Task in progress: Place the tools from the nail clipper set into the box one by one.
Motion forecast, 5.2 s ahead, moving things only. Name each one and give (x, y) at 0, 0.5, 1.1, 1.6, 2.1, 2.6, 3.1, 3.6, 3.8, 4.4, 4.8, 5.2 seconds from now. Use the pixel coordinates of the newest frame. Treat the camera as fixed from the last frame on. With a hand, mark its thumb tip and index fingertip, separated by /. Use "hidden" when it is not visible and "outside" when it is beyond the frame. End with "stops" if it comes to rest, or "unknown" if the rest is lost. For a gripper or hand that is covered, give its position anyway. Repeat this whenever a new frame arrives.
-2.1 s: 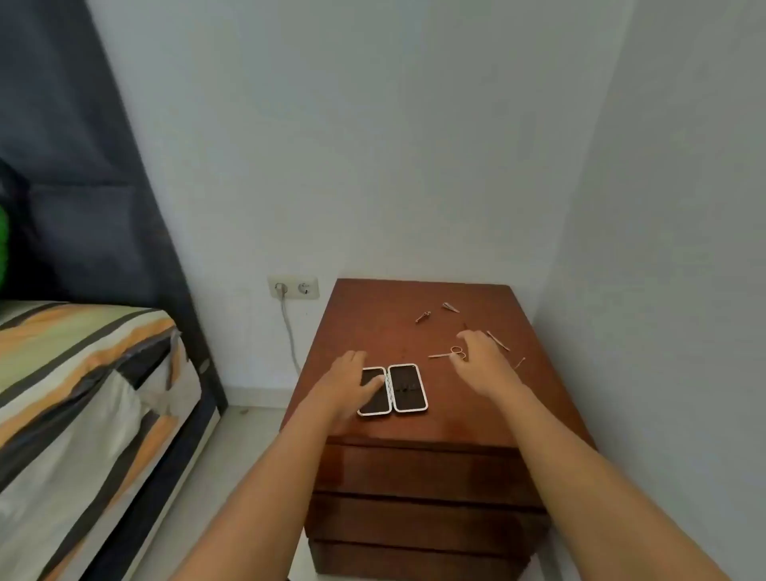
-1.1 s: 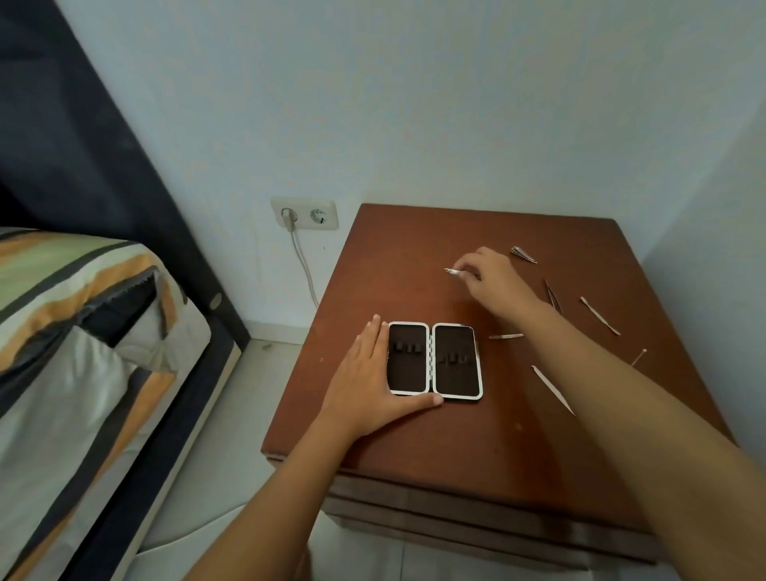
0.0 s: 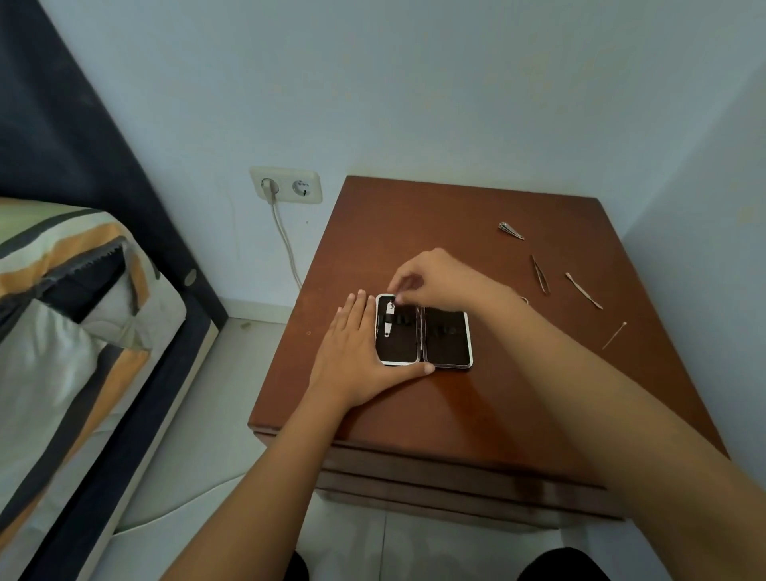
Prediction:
slanted silver nail clipper: (511, 230) (504, 229) (410, 288) (408, 322) (408, 321) stops
small scissors: (510, 309) (510, 309) (510, 309) (510, 309) (510, 309) (505, 309) (434, 327) (417, 343) (414, 343) (406, 335) stops
left hand: (432, 365)/(373, 288) (431, 365)/(375, 284) (429, 364)/(380, 287) (427, 359)/(381, 286) (428, 362)/(381, 288) (425, 357)/(382, 288) (419, 351)/(381, 292) (405, 358)/(383, 308) (400, 357)/(383, 310) stops
right hand: (398, 298)/(389, 293) (504, 235)/(500, 222) (404, 279)/(407, 274) (404, 303)/(406, 307) (422, 316)/(413, 307) (523, 310)/(522, 310) (447, 335)/(456, 350) (432, 352)/(441, 370) (427, 345)/(433, 350) (434, 347)/(424, 337) (533, 281)/(546, 281) (540, 281)/(541, 286)

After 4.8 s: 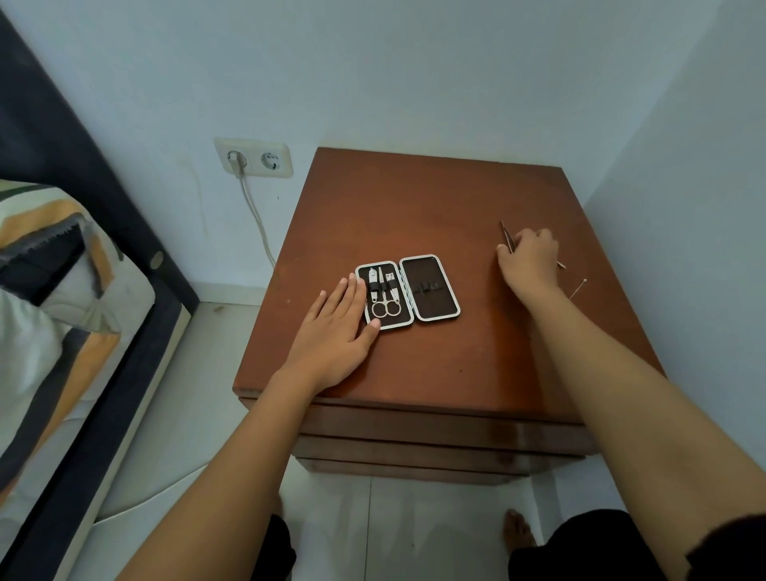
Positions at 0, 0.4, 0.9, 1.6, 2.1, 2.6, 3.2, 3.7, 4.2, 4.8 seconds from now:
metal tweezers: (507, 237) (495, 235) (438, 243) (423, 254) (424, 269) (426, 285) (428, 291) stops
flat metal nail file: (519, 323) (519, 323) (519, 323) (519, 323) (519, 323) (519, 323) (514, 317) (511, 322) (434, 312) (421, 308)
left hand: (374, 315)/(361, 272) (375, 316)/(361, 273) (376, 315)/(362, 273) (378, 317)/(362, 272) (390, 323)/(363, 273) (391, 327)/(363, 274) (390, 325)/(362, 272) stops
right hand: (503, 244)/(515, 245) (509, 244)/(510, 249) (445, 231)/(446, 237) (417, 237)/(413, 215) (424, 283)/(419, 261) (438, 311)/(430, 293) (513, 311)/(512, 303) (516, 321)/(518, 330) (441, 321)/(437, 319) (425, 323)/(425, 313)

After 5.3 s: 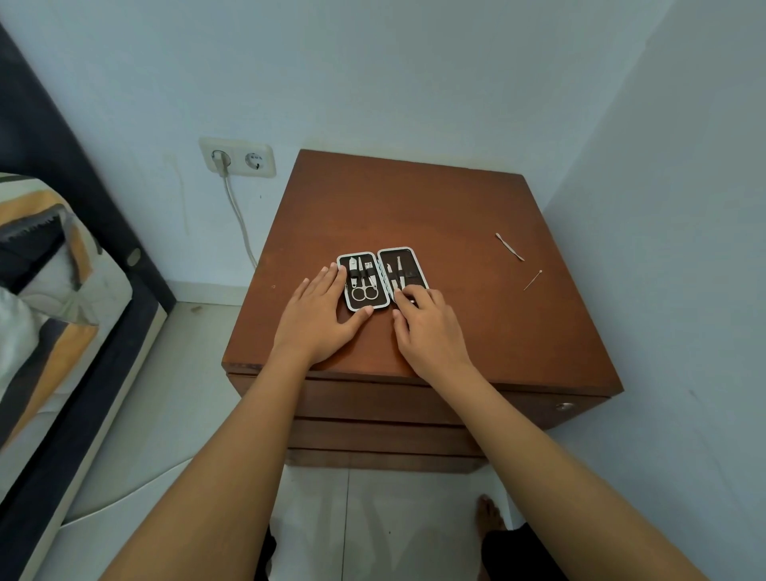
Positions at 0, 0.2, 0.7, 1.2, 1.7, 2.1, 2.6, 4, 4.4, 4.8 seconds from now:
metal cuticle pusher: (510, 247) (510, 247) (501, 241) (440, 285) (441, 287) (440, 286) (428, 291) (415, 275) stops
thin metal ear pick: (533, 279) (533, 279) (533, 279) (533, 279) (533, 279) (533, 279) (533, 279) (462, 281) (460, 285) (440, 285)
right hand: (399, 310)/(399, 296) (399, 310)/(397, 297) (499, 254)/(507, 248) (450, 291)/(448, 282) (454, 291)/(458, 298) (457, 289)/(461, 297) (439, 297)/(429, 295) (455, 309)/(461, 281) (450, 285)/(465, 288) (452, 284)/(452, 292)

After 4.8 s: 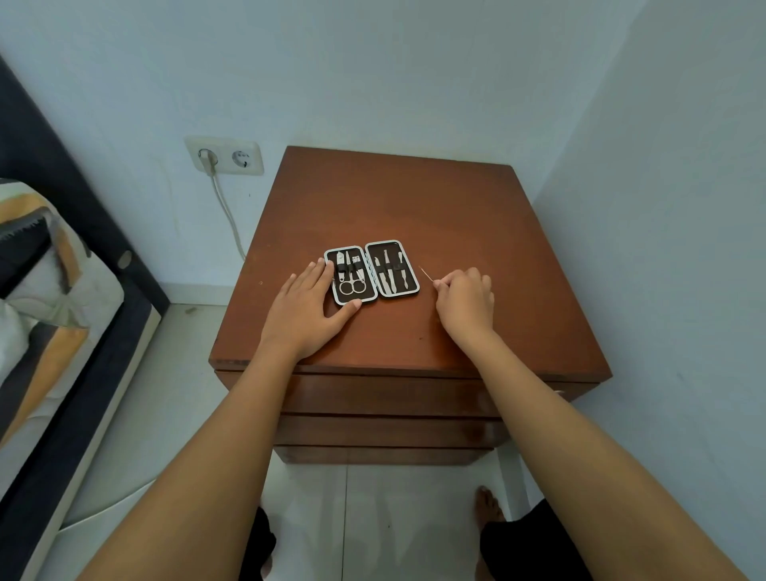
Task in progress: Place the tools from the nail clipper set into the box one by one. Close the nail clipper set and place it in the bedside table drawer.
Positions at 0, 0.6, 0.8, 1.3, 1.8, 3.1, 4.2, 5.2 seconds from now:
checkered manicure case: (371, 272) (370, 272) (370, 272) (370, 273) (370, 272) (370, 272) (390, 275) (392, 277)
thin metal ear pick: (429, 277) (401, 278) (399, 278) (395, 276) (394, 270) (394, 268) hidden hidden
left hand: (357, 297)/(330, 255) (356, 298)/(330, 255) (357, 298)/(330, 254) (357, 298)/(330, 254) (357, 298)/(330, 254) (357, 299)/(330, 255) (381, 290)/(364, 268) (371, 281)/(350, 258)
right hand: (440, 276)/(441, 284) (413, 280)/(407, 285) (407, 285)/(405, 292) (398, 296)/(402, 295) (392, 294)/(398, 270) (389, 295)/(399, 278) (429, 258)/(420, 257) (411, 285)/(421, 270)

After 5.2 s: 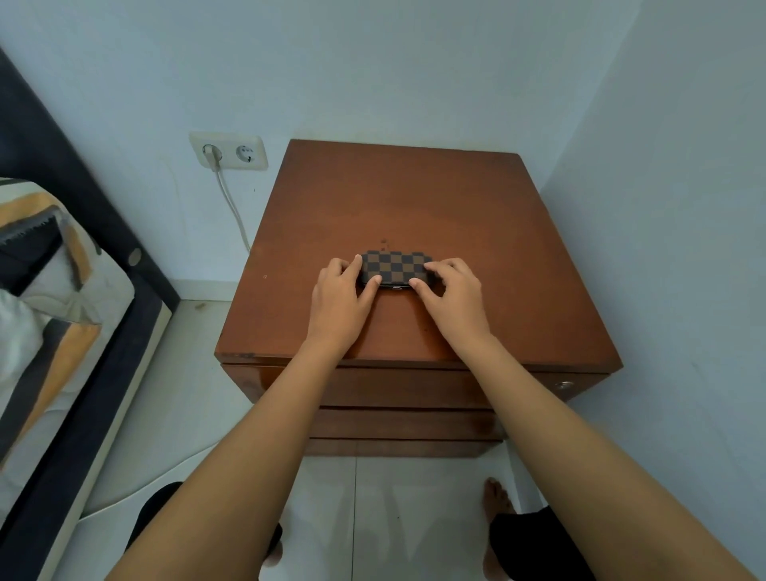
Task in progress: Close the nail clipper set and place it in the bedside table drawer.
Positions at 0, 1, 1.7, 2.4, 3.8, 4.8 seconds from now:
checkered manicure case: (396, 268) (397, 274) (397, 274) (397, 274) (395, 347) (424, 469)
wooden drawer: (405, 388) (412, 388) (421, 490) (419, 540) stops
left hand: (375, 273)/(354, 250) (230, 355)/(228, 348) (197, 481)/(180, 459) (228, 446)/(196, 423) (349, 332)/(321, 291) (357, 398)/(341, 373)
right hand: (415, 276)/(426, 261) (607, 377)/(610, 369) (660, 498)/(661, 489) (627, 474)/(645, 437) (381, 364)/(390, 308) (427, 477)/(429, 441)

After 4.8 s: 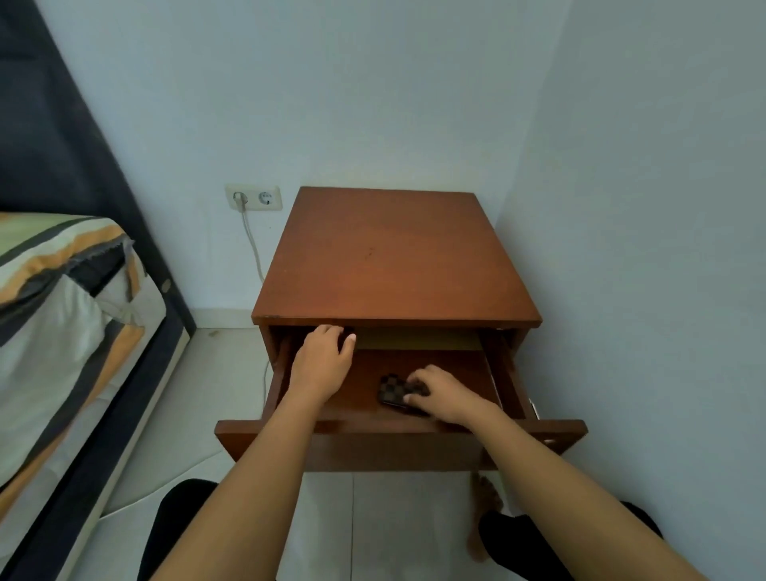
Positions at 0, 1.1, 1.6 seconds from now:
checkered manicure case: (402, 394) (407, 373) hidden
wooden drawer: (401, 446) (398, 408) (396, 362)
left hand: (352, 332)/(341, 323) (361, 393)/(364, 380) (358, 348)/(356, 325)
right hand: (403, 396)/(405, 379) (442, 392)/(435, 389) (435, 345)/(436, 321)

